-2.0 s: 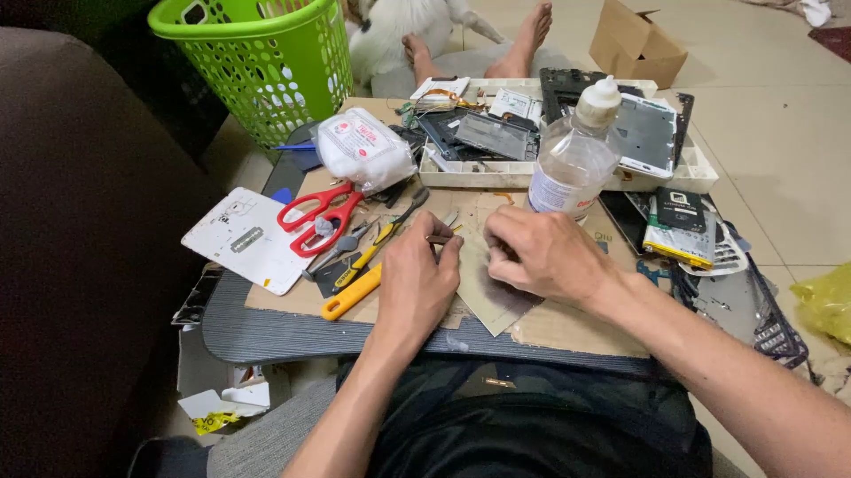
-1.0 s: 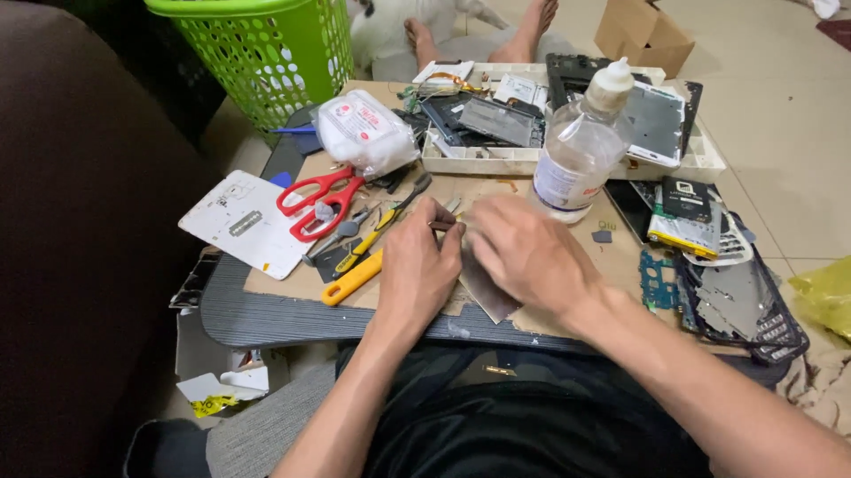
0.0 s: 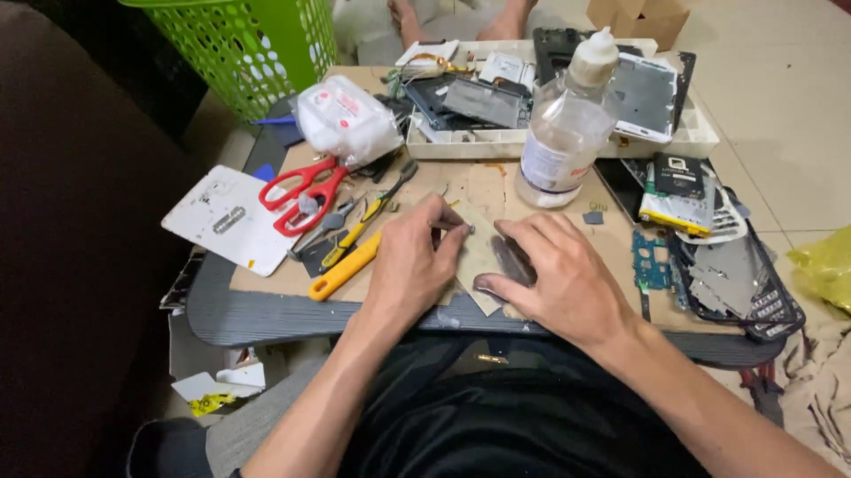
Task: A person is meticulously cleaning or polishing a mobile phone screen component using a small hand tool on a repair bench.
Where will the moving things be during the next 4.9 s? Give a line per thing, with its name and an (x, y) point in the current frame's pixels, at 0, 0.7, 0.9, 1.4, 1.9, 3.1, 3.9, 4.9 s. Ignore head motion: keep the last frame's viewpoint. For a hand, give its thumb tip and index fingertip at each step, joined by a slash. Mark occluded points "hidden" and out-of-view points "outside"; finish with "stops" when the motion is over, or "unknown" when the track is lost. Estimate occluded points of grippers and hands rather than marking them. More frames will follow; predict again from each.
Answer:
thin metal hand tool: (447, 226) (458, 236) (463, 239) (430, 214) stops
left hand: (464, 234)/(459, 230) (474, 244)/(470, 234) (475, 247)/(472, 237) (449, 221)/(443, 216) (454, 226)/(452, 223) (450, 219)/(448, 216) stops
right hand: (483, 282)/(495, 227) (482, 283)/(496, 207) (482, 282)/(496, 210) (489, 259)/(489, 234) (489, 233)/(492, 229) (492, 225)/(484, 213) (490, 226)/(491, 223) (486, 224)/(482, 216)

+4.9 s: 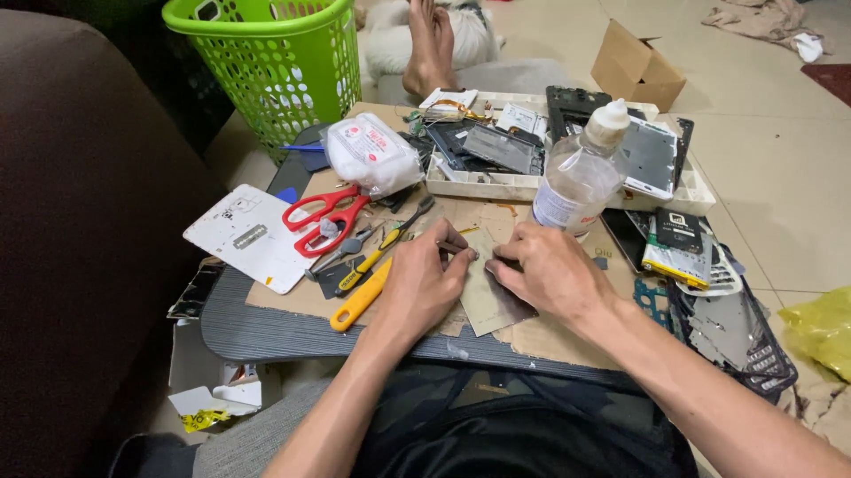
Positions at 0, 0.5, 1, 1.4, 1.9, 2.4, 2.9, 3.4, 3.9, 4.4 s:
right hand: (497, 264)/(493, 256) (496, 264)/(493, 259) (498, 266)/(492, 254) (496, 263)/(493, 258) (491, 258)/(492, 262) (497, 265)/(495, 259) (495, 260)/(497, 261) (501, 241)/(499, 240) (507, 246)/(497, 249) (508, 278)/(502, 273)

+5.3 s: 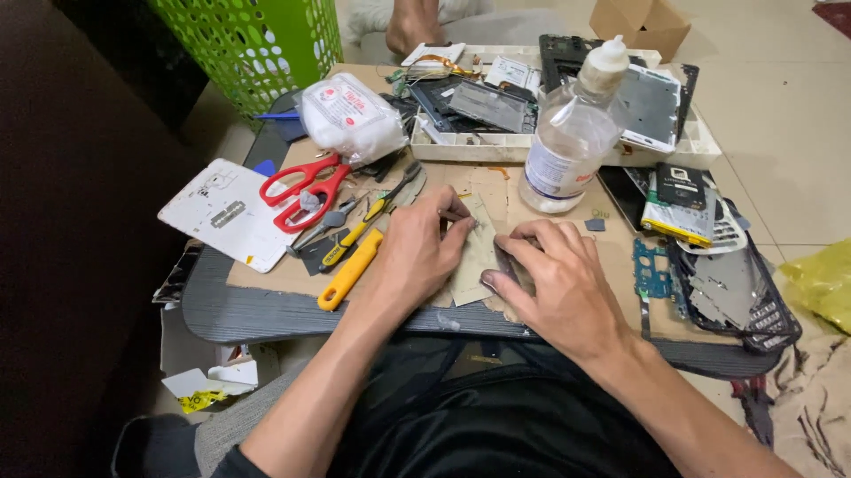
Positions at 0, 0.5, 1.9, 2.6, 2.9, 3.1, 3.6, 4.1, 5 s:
thin metal hand tool: (451, 219) (467, 238) hidden hidden hidden hidden (434, 201) (456, 227) (452, 216)
left hand: (468, 226)/(466, 222) (481, 249)/(478, 241) (473, 242)/(475, 246) (478, 247)/(482, 257) (468, 234)/(472, 242) (466, 235)/(472, 245) (459, 208)/(453, 203) (478, 233)/(475, 228) (479, 214)/(477, 216)
right hand: (491, 273)/(496, 242) (493, 275)/(500, 243) (488, 277)/(496, 248) (489, 274)/(498, 248) (487, 275)/(498, 246) (487, 274)/(496, 245) (489, 260)/(493, 232) (485, 234)/(485, 222) (493, 224)/(485, 219)

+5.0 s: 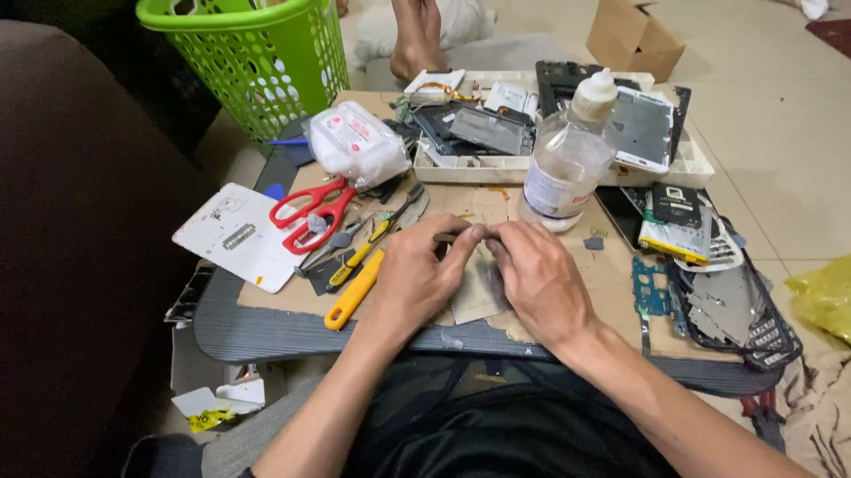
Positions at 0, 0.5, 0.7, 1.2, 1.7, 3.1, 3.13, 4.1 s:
left hand: (475, 234)/(474, 236) (470, 234)/(473, 225) (471, 232)/(470, 225) (462, 224)/(457, 220) (460, 232)/(451, 221) (464, 241)/(457, 230) (467, 243)/(460, 232) (475, 249)/(468, 240)
right hand: (490, 243)/(483, 238) (488, 249)/(478, 241) (484, 249)/(478, 243) (487, 249)/(482, 244) (488, 251)/(479, 245) (499, 248)/(489, 244) (499, 248)/(490, 244) (497, 251)/(503, 245)

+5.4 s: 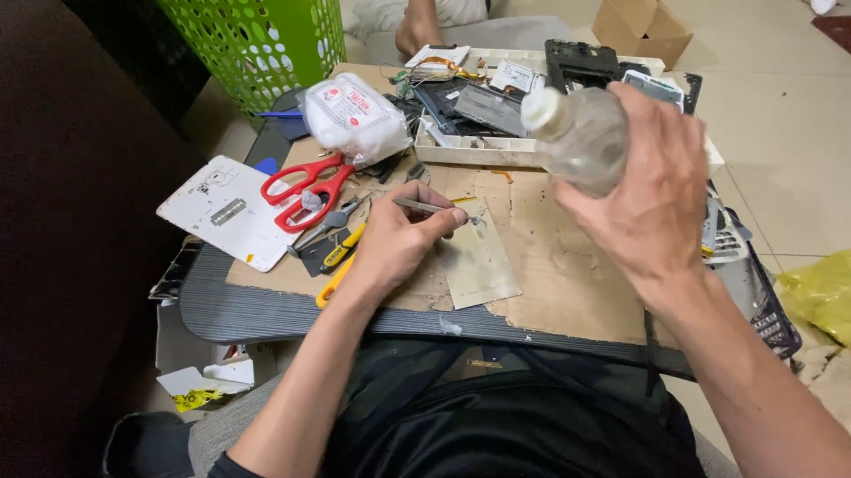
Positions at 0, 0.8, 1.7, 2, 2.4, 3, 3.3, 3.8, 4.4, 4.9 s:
thin metal hand tool: (428, 207) (431, 211) (450, 231) (449, 230) (461, 232) (468, 244) (461, 229) (464, 237) stops
clear plastic bottle with white nozzle: (585, 138) (585, 192) (579, 147) stops
left hand: (458, 217)/(451, 217) (461, 223)/(452, 222) (468, 239)/(461, 239) (465, 237)/(461, 234) (477, 242)/(473, 238) (480, 256)/(476, 249) (472, 240)/(471, 237) (473, 248)/(474, 243) (470, 243)/(469, 236) (472, 248)/(472, 243)
right hand: (552, 174)/(615, 82) (578, 219)/(553, 157) (540, 168)/(619, 105) (521, 248)/(524, 251) (489, 276)/(485, 268) stops

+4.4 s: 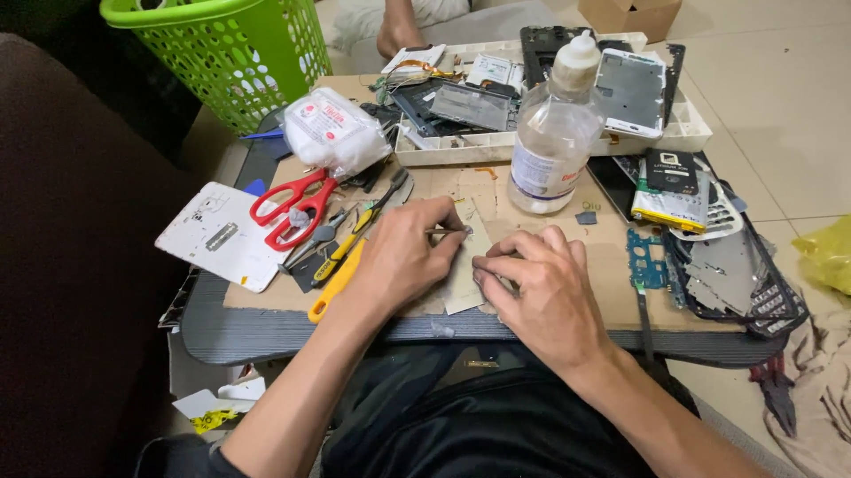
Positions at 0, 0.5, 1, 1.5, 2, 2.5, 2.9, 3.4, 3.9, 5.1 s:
thin metal hand tool: (447, 231) (449, 236) (453, 246) (447, 237) (449, 238) (452, 251) (451, 248) (440, 234) (445, 236) (450, 211)
left hand: (455, 242)/(454, 235) (458, 247)/(458, 242) (458, 256)/(460, 250) (453, 247)/(455, 242) (456, 249)/(455, 242) (462, 259)/(461, 255) (455, 256)/(457, 253) (448, 246)/(449, 242) (454, 247)/(456, 241) (459, 220)/(458, 213)

